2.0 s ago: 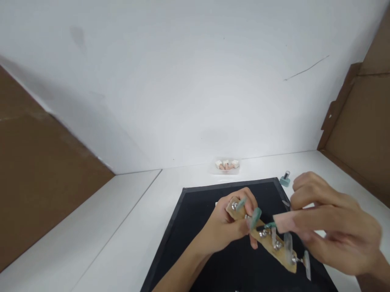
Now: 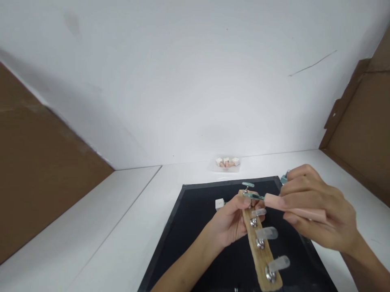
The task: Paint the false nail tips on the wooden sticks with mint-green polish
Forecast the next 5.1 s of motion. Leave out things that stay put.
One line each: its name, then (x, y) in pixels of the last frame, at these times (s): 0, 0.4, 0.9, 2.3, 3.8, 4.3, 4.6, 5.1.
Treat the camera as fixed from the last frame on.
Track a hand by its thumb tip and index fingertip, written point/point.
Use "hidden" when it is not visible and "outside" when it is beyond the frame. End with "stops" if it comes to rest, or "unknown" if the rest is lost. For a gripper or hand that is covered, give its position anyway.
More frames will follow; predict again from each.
wooden stand with false nail tips: (259, 240) (261, 245) (263, 247) (262, 252) (265, 263) (265, 261) (264, 262) (261, 263)
pink polish brush cap: (291, 207) (297, 203) (302, 193) (291, 206) (297, 214) (304, 211) (303, 215) (303, 216)
left hand: (252, 203)/(255, 204) (254, 206)/(254, 206) (256, 207)/(255, 207) (260, 229)/(269, 227) (270, 249)/(264, 239) (262, 247)/(258, 237) (260, 244)/(255, 238) (257, 243)/(254, 238)
right hand: (282, 210)/(275, 209) (289, 206)/(284, 212) (292, 193)/(292, 207) (286, 209)/(281, 213) (299, 214)/(299, 230) (311, 211)/(307, 228) (307, 216)/(301, 238) (309, 221)/(296, 230)

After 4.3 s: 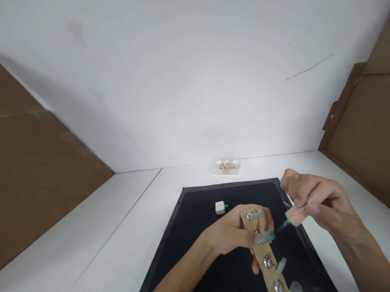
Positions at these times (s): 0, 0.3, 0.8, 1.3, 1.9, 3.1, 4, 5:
wooden stand with false nail tips: (267, 260) (266, 262) (264, 263) (264, 261) (283, 254) (264, 239) stops
pink polish brush cap: (303, 208) (303, 212) (302, 213) (302, 198) (302, 186) (291, 193) (302, 198) (313, 171)
white square polish bottle: (220, 208) (220, 208) (220, 208) (220, 208) (220, 208) (220, 208) (232, 195) (248, 179)
left hand: (264, 244)/(259, 236) (262, 241)/(257, 237) (259, 241)/(256, 236) (258, 241)/(253, 236) (282, 251)/(279, 227) (260, 227)/(257, 216) (235, 199)/(232, 180) (251, 173)/(251, 178)
right hand: (309, 208)/(306, 224) (306, 212)/(301, 234) (308, 217)/(296, 226) (304, 191)/(298, 199) (300, 171)/(306, 194) (287, 184)/(289, 198) (303, 193)/(297, 195) (301, 161)/(305, 176)

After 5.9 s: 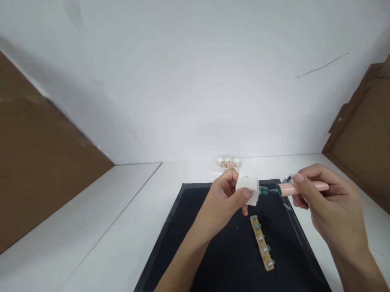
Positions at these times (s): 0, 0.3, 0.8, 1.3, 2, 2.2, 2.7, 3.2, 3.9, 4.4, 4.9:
pink polish brush cap: (300, 189) (298, 192) (309, 197) (311, 198) (313, 202) (312, 202) (313, 203) (320, 201) (303, 190) (300, 191) (300, 192)
left hand: (256, 188)/(244, 192) (252, 189)/(242, 193) (253, 187)/(242, 194) (253, 185)/(242, 193) (253, 185)/(242, 193) (252, 185)/(241, 193) (251, 182)/(242, 192) (240, 166)/(245, 194) (238, 163)/(244, 201) (239, 169)/(250, 201) (240, 166)/(252, 204)
right hand: (291, 173)/(293, 189) (286, 177)/(293, 194) (296, 188)/(302, 199) (296, 189)/(300, 200) (292, 198)/(303, 210) (294, 196)/(302, 210) (294, 197)/(300, 210) (302, 193)/(309, 203) (287, 189)/(290, 188) (285, 190)/(287, 190) (282, 191)/(285, 190)

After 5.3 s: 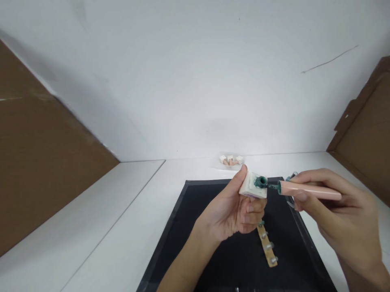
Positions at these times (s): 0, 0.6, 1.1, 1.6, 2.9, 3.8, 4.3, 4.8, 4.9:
pink polish brush cap: (305, 190) (299, 192) (296, 184) (288, 187) (279, 214) (254, 222) (247, 222) (250, 218) (252, 216)
white square polish bottle: (255, 185) (250, 180) (240, 181) (229, 193) (228, 188) (213, 186) stops
left hand: (245, 162)/(249, 201) (242, 162)/(254, 189) (244, 180)/(240, 181) (226, 187)/(230, 196) (226, 182)/(228, 190) (207, 176)/(220, 182) (210, 177)/(221, 183) (209, 178)/(221, 182) (206, 176)/(220, 182)
right hand: (287, 188)/(291, 188) (292, 200)/(297, 192) (289, 190)/(291, 192) (277, 187)/(282, 191) (277, 213)/(266, 218) (247, 215)/(244, 227) (240, 215)/(235, 224) (242, 215)/(244, 222) (245, 215)/(247, 219)

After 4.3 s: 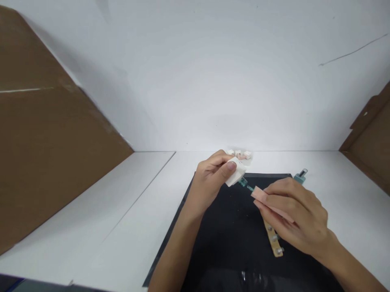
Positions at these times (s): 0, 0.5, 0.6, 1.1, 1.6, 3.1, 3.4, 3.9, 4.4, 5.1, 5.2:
pink polish brush cap: (270, 203) (272, 199) (274, 198) (316, 152) (326, 181) (293, 175) (281, 174) (280, 174) (285, 171) (267, 173) (263, 173)
white square polish bottle: (235, 172) (236, 173) (236, 172) (230, 162) (231, 162) (250, 192) (246, 194) stops
mint polish bottle with silver cap: (300, 177) (300, 177) (300, 177) (300, 177) (300, 177) (277, 190) (279, 190) (276, 190) (273, 188) (253, 188) (250, 186)
left hand: (236, 160)/(242, 168) (235, 161)/(242, 167) (233, 159)/(240, 168) (222, 148)/(232, 154) (223, 146)/(235, 156) (252, 178)/(253, 177) (274, 194)/(271, 186) (272, 191)/(270, 189) (269, 191)/(269, 189) (253, 189)/(252, 188) (249, 189)/(248, 187)
right hand: (262, 197)/(259, 203) (264, 197)/(267, 202) (266, 197)/(270, 200) (317, 154)/(308, 155) (306, 184)/(320, 186) (281, 185)/(285, 181) (279, 182)/(279, 180) (284, 184)/(284, 182) (278, 184)/(283, 181) (262, 179)/(271, 182) (257, 182)/(266, 182)

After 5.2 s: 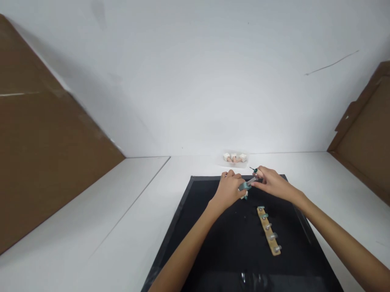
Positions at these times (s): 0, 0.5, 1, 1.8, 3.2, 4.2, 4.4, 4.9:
wooden stand with false nail tips: (269, 230) (269, 230) (269, 230) (269, 230) (270, 226) (247, 202) (242, 207) (242, 212)
pink polish brush cap: (258, 173) (246, 172) (257, 169) (268, 175) (305, 205) (297, 183) (275, 179) (262, 189)
white square polish bottle: (245, 195) (245, 195) (245, 195) (235, 188) stops
mint polish bottle with silver cap: (246, 185) (233, 184) (229, 186) (227, 189) stops
left hand: (246, 189)/(244, 187) (230, 187)/(231, 185) (225, 190)/(226, 187) (233, 192)/(239, 183) (261, 224)/(264, 198) (251, 198)/(248, 191) (240, 196)/(245, 200) (240, 200)/(245, 198)
right hand: (253, 182)/(261, 180) (235, 179)/(234, 179) (252, 172)/(255, 176) (262, 179)/(265, 183) (293, 209)/(304, 216) (295, 180)/(293, 196) (277, 180)/(273, 190) (262, 193)/(253, 193)

